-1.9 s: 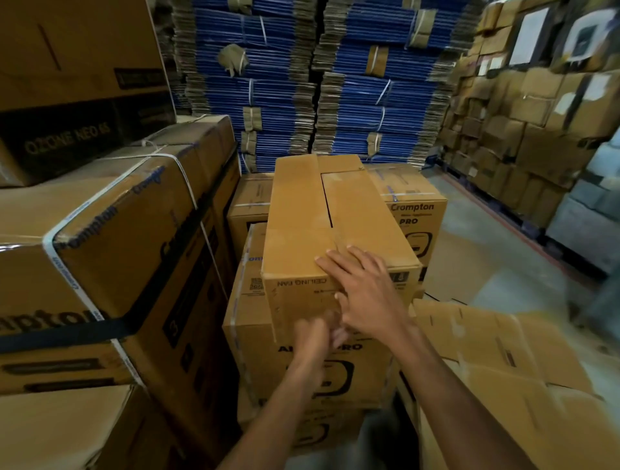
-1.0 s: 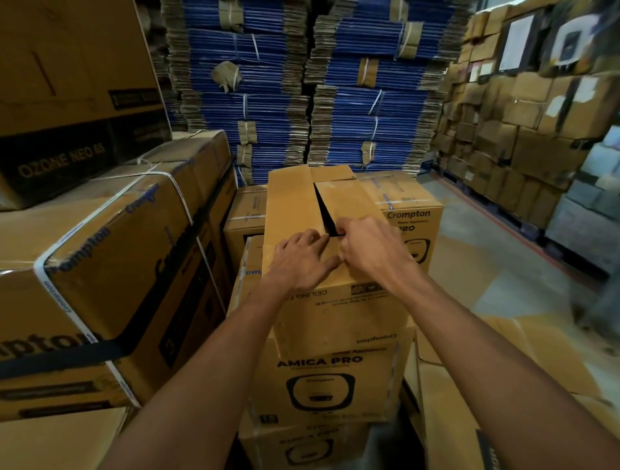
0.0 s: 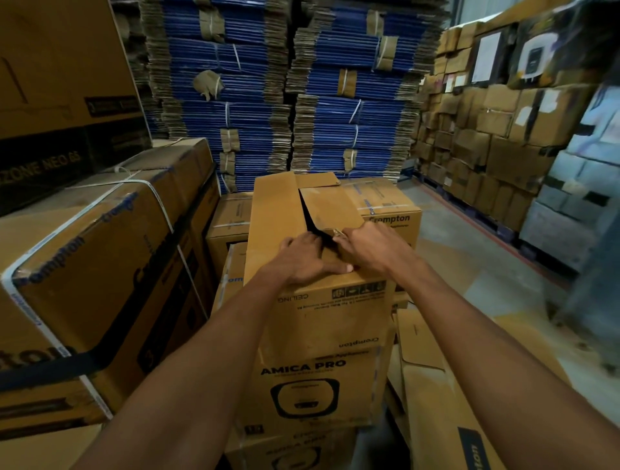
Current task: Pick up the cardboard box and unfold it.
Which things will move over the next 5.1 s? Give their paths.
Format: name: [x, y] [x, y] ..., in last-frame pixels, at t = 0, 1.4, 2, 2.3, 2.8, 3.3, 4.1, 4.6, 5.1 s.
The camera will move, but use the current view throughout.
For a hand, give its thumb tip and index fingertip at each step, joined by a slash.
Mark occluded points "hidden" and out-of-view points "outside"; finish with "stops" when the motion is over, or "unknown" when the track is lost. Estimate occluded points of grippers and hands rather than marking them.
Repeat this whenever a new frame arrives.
brown Crompton ceiling fan carton: [318, 257] [285, 270] [295, 290] [297, 287] [283, 284] [293, 280] [339, 260] [344, 276] [349, 273]
left hand: [354, 266]/[334, 243] [365, 284]/[368, 272] [313, 282]/[311, 280] [301, 233]/[288, 251] [229, 295]/[263, 277] [258, 279]/[268, 280] [352, 301]/[330, 259] [334, 283]/[289, 298] [235, 237]/[216, 225]
right hand: [334, 236]/[348, 244] [369, 264]/[352, 263] [328, 315]/[320, 275] [346, 300]/[336, 277] [368, 282]/[358, 260] [288, 334]/[296, 333] [390, 280]/[388, 277] [387, 285]/[383, 269] [341, 287]/[357, 279]

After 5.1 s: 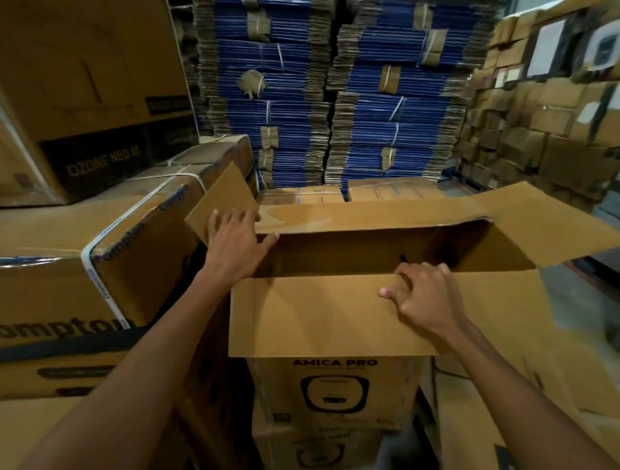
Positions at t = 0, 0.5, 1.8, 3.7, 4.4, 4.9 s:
brown Crompton ceiling fan carton: [387, 271] [391, 272] [377, 273] [382, 255] [372, 242] [362, 263]
left hand: [277, 230]/[258, 217] [295, 266]/[250, 242] [282, 268]/[250, 240] [278, 304]/[269, 305] [261, 246]/[236, 246] [274, 266]/[247, 257]
right hand: [379, 284]/[394, 278] [393, 267]/[400, 279] [362, 232]/[355, 205] [501, 308]/[524, 294] [506, 234]/[516, 227] [477, 258]/[491, 258]

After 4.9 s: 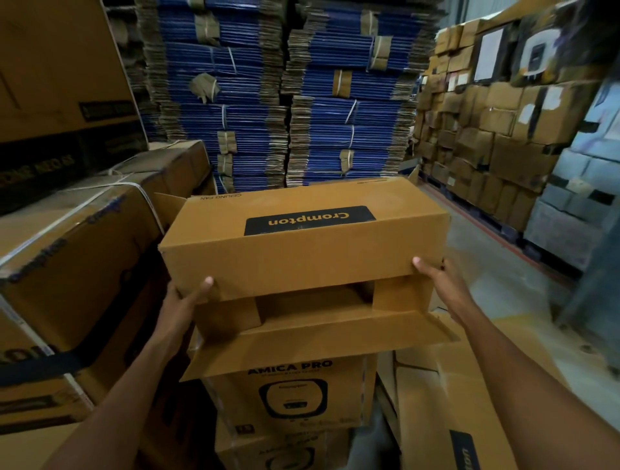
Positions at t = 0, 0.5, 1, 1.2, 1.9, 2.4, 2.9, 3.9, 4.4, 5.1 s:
brown Crompton ceiling fan carton: [305, 266] [311, 256] [305, 247] [311, 246] [308, 248] [313, 252] [309, 241] [290, 243] [302, 230] [351, 235]
left hand: [211, 275]/[187, 267] [205, 262]/[202, 260] [226, 272]/[179, 237] [212, 272]/[189, 236] [241, 194]/[223, 153] [268, 197]/[241, 162] [256, 239]/[229, 192] [178, 251]/[169, 238] [183, 253]/[183, 259] [257, 216]/[258, 233]
right hand: [413, 255]/[429, 253] [428, 248]/[435, 238] [389, 244]/[400, 232] [314, 265]/[319, 249] [306, 296]/[316, 280] [306, 313]/[314, 287] [306, 302]/[317, 280] [345, 262]/[357, 271] [434, 227]/[444, 215] [358, 295]/[360, 313]

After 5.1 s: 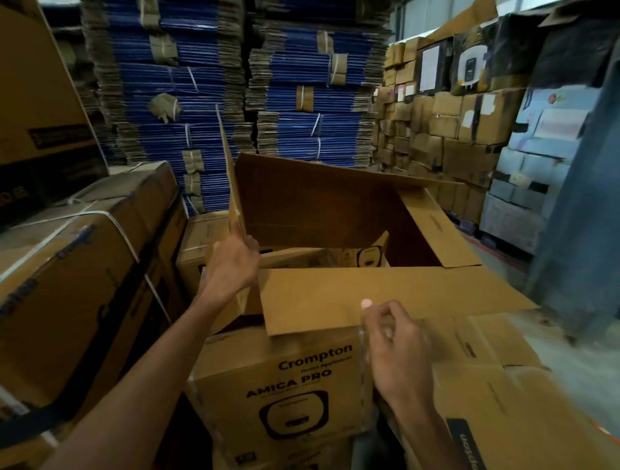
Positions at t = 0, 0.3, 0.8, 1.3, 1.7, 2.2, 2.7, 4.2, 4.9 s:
brown Crompton ceiling fan carton: [349, 242] [353, 244] [327, 234] [342, 237] [339, 241] [336, 244] [332, 244] [331, 266] [281, 254]
left hand: [251, 233]/[254, 250] [251, 235]/[255, 254] [265, 256]/[261, 280] [258, 268]/[257, 289] [252, 270]/[255, 265] [248, 284]/[245, 275] [249, 284]/[249, 272] [324, 331]/[317, 310] [262, 277]/[250, 271]
right hand: [367, 299]/[367, 316] [384, 290]/[368, 320] [377, 234]/[383, 204] [355, 217]/[363, 231] [373, 246]/[377, 248] [409, 248]/[418, 249] [435, 241]/[451, 243] [347, 198]/[341, 198] [352, 264]/[354, 265]

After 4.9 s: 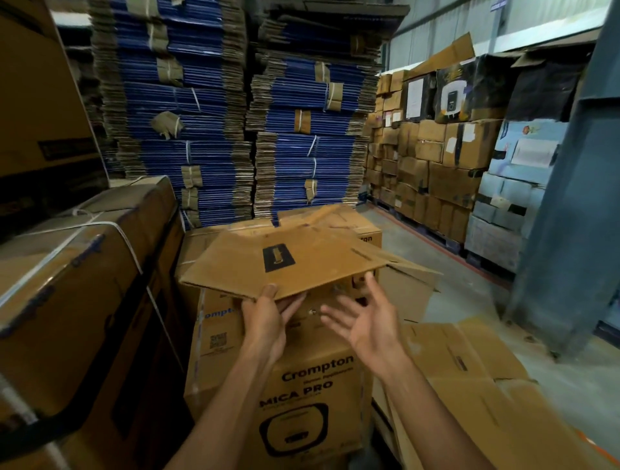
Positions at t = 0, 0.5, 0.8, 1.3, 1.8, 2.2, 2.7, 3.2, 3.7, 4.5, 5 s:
brown Crompton ceiling fan carton: [300, 262] [307, 297] [362, 302] [503, 357] [514, 431] [491, 443] [502, 450] [480, 408] stops
left hand: [274, 286]/[262, 281] [273, 338]/[259, 331] [329, 345]/[310, 335] [499, 410]/[481, 396] outside outside outside outside outside outside outside
right hand: [362, 273]/[361, 275] [370, 316]/[363, 318] [441, 336]/[429, 336] outside outside outside outside outside outside outside outside

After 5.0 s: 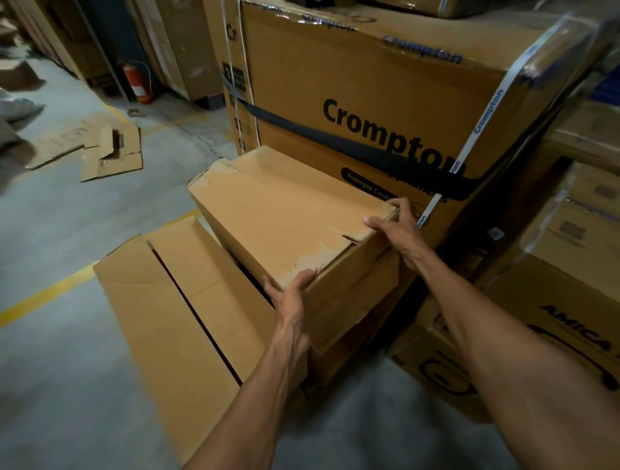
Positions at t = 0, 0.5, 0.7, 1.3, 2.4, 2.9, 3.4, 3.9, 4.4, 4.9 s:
brown carton with torn tape marks: [295, 237] [362, 283] [491, 414] hidden outside outside outside outside outside outside
left hand: [314, 268]/[268, 276] [364, 371]/[291, 317] outside/[373, 461] unknown
right hand: [365, 218]/[387, 204] [482, 231]/[519, 203] outside unknown

